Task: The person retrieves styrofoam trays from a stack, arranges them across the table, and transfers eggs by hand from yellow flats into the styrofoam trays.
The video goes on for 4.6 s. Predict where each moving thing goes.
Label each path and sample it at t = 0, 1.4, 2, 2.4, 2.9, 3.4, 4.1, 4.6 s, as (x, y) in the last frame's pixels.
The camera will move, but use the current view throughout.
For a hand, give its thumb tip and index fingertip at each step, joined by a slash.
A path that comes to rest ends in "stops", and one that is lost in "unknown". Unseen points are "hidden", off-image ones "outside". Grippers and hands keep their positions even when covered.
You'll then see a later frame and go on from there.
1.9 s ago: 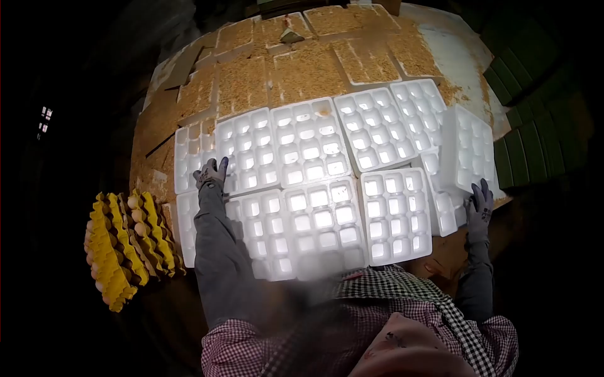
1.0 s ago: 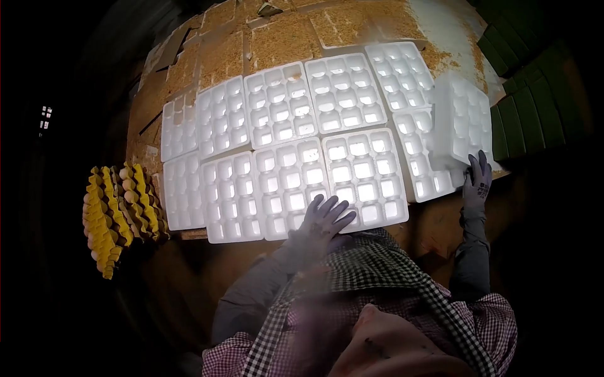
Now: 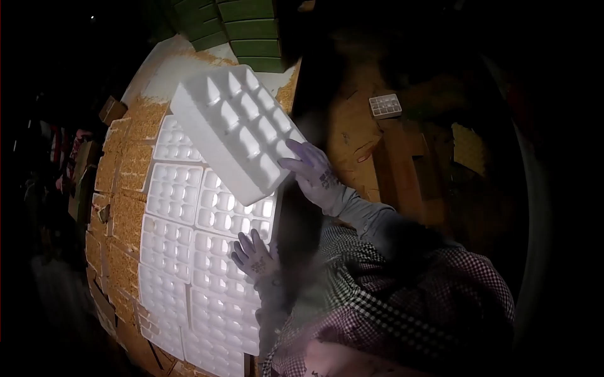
yellow egg flat: hidden outside outside (186, 374) (195, 264) (184, 288) stops
brown egg: hidden outside outside outside (233, 311) (201, 362) hidden hidden
pale egg: hidden outside outside outside (186, 283) (153, 305) hidden hidden
left hand: (273, 244)/(252, 232) outside outside outside (198, 326)/(189, 319) (208, 360)/(195, 356) (195, 318)/(167, 317) (241, 368)/(231, 374)
right hand: (295, 171)/(282, 162) outside outside (186, 334)/(172, 325) (197, 193)/(190, 189) (154, 306)/(148, 303) (154, 268)/(142, 271) (236, 363)/(227, 363)

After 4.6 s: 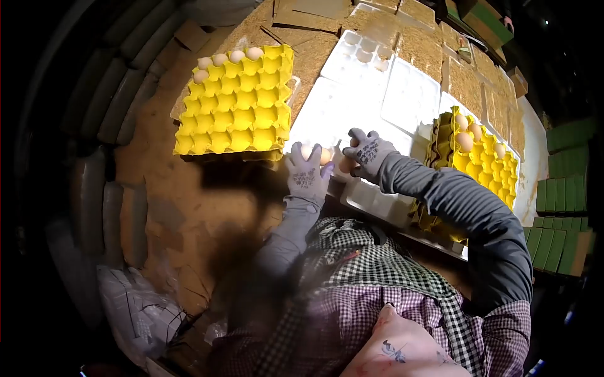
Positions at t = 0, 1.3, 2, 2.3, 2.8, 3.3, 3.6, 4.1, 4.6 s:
yellow egg flat: (477, 165) (477, 165) (477, 165) (477, 165) (477, 165) (474, 185) (421, 99) (235, 82) (235, 82)
light brown egg: hidden (473, 126) (529, 190) (516, 218) hidden hidden hidden hidden hidden
left hand: (327, 167)/(318, 147) (469, 132)/(477, 112) (528, 194)/(531, 180) (514, 219)/(512, 209) (510, 204)/(509, 200) (442, 192)/(430, 167) (391, 161)/(361, 123) (363, 154)/(353, 123) (462, 211)/(467, 186)
right hand: (356, 177)/(349, 157) (504, 157)/(502, 132) (511, 216)/(515, 213) (510, 218)/(513, 214) (509, 219)/(511, 216) (516, 220)/(517, 206) (520, 185)/(529, 151) (476, 233)/(485, 204) (487, 226)/(493, 206)

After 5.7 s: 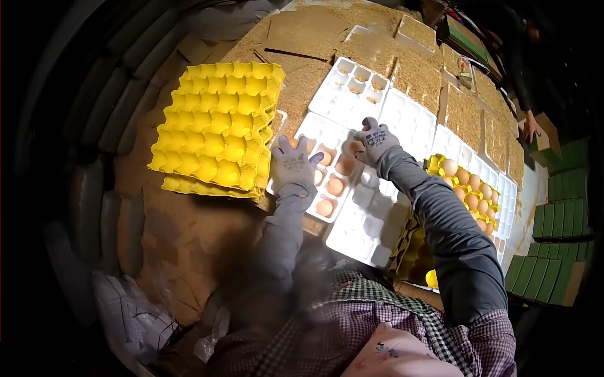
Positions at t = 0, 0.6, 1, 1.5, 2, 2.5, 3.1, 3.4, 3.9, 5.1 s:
left hand: (314, 152)/(301, 139) (332, 103)/(324, 93) (445, 226)/(461, 200) (442, 201)/(452, 180) (452, 174)/(452, 152) (396, 133)/(390, 122) (415, 126)/(416, 112) (473, 184)/(480, 160) (475, 213)/(481, 201) (442, 121)/(443, 111)
right hand: (359, 157)/(355, 138) (390, 103)/(386, 82) (456, 221)/(460, 212) (460, 209)/(462, 195) (468, 181)/(471, 160) (404, 141)/(402, 137) (486, 154)/(485, 135) (479, 189)/(473, 176) (493, 193)/(495, 194) (449, 132)/(449, 128)

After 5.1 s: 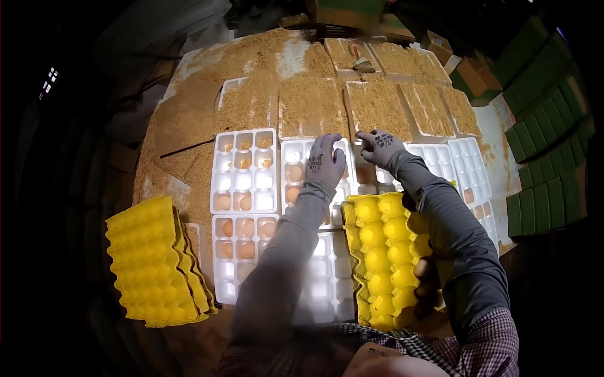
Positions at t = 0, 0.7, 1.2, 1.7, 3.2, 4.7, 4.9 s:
speckled pale egg: hidden (453, 215) (488, 216) (492, 244) (308, 153) hidden hidden
left hand: (341, 149)/(338, 136) (361, 153)/(353, 136) (452, 215)/(451, 204) (459, 254)/(458, 238) (253, 160)/(244, 146) (364, 299)/(354, 274) (429, 332)/(441, 308)
right hand: (359, 152)/(359, 144) (471, 203)/(470, 186) (487, 216)/(489, 199) (498, 236)/(490, 213) (306, 131)/(286, 134) (438, 311)/(447, 304) (453, 322)/(466, 303)

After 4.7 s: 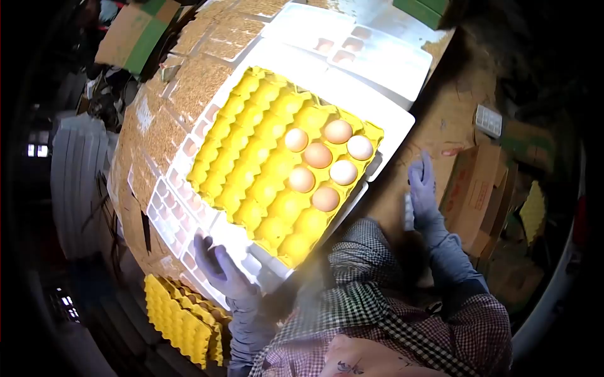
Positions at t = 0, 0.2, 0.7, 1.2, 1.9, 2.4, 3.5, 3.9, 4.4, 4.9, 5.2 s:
yellow egg flat: (281, 165) (281, 165) (281, 165) (281, 165) (281, 165) (281, 165) (281, 165) (266, 170) (163, 247) (179, 320) (179, 320)
left hand: (226, 247)/(204, 234) (343, 230)/(314, 196) (351, 188)/(320, 169) (314, 197)/(278, 181) (246, 253)/(229, 252) (219, 297)/(207, 293) (266, 206)/(242, 188) (170, 230)/(156, 233) (202, 268)/(193, 264) (260, 283)/(244, 272) (294, 261)/(270, 248)
right hand: (407, 172)/(417, 155) (383, 190)/(365, 156) (374, 121)/(350, 102) (351, 155)/(326, 152) (267, 193)/(233, 182) (223, 243)/(217, 243) (298, 162)/(272, 158) (314, 235)/(262, 190) (207, 300)/(168, 290) (261, 340)/(242, 342) (304, 244)/(275, 239)

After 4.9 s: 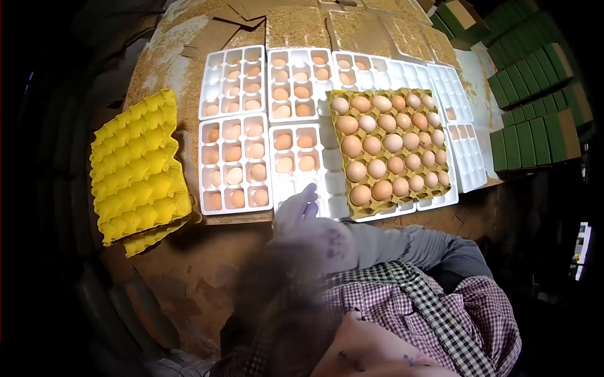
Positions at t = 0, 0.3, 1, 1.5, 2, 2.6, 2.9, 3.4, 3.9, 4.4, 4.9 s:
left hand: (316, 210)/(311, 188) (370, 215)/(372, 190) (359, 159)/(357, 133) (287, 213)/(260, 201) (316, 222)/(306, 207) (335, 184)/(321, 163) (352, 143)/(353, 113) (342, 116)/(338, 97) (228, 78)/(211, 75) (218, 57)/(211, 52) (384, 106)/(388, 86)
right hand: (291, 269)/(267, 258) (391, 209)/(385, 187) (395, 161)/(384, 138) (304, 200)/(292, 180) (314, 174)/(301, 163) (385, 134)/(366, 117) (371, 137)/(359, 115) (365, 100)/(354, 79) (268, 46)/(267, 39) (257, 29)/(253, 26) (407, 108)/(394, 93)

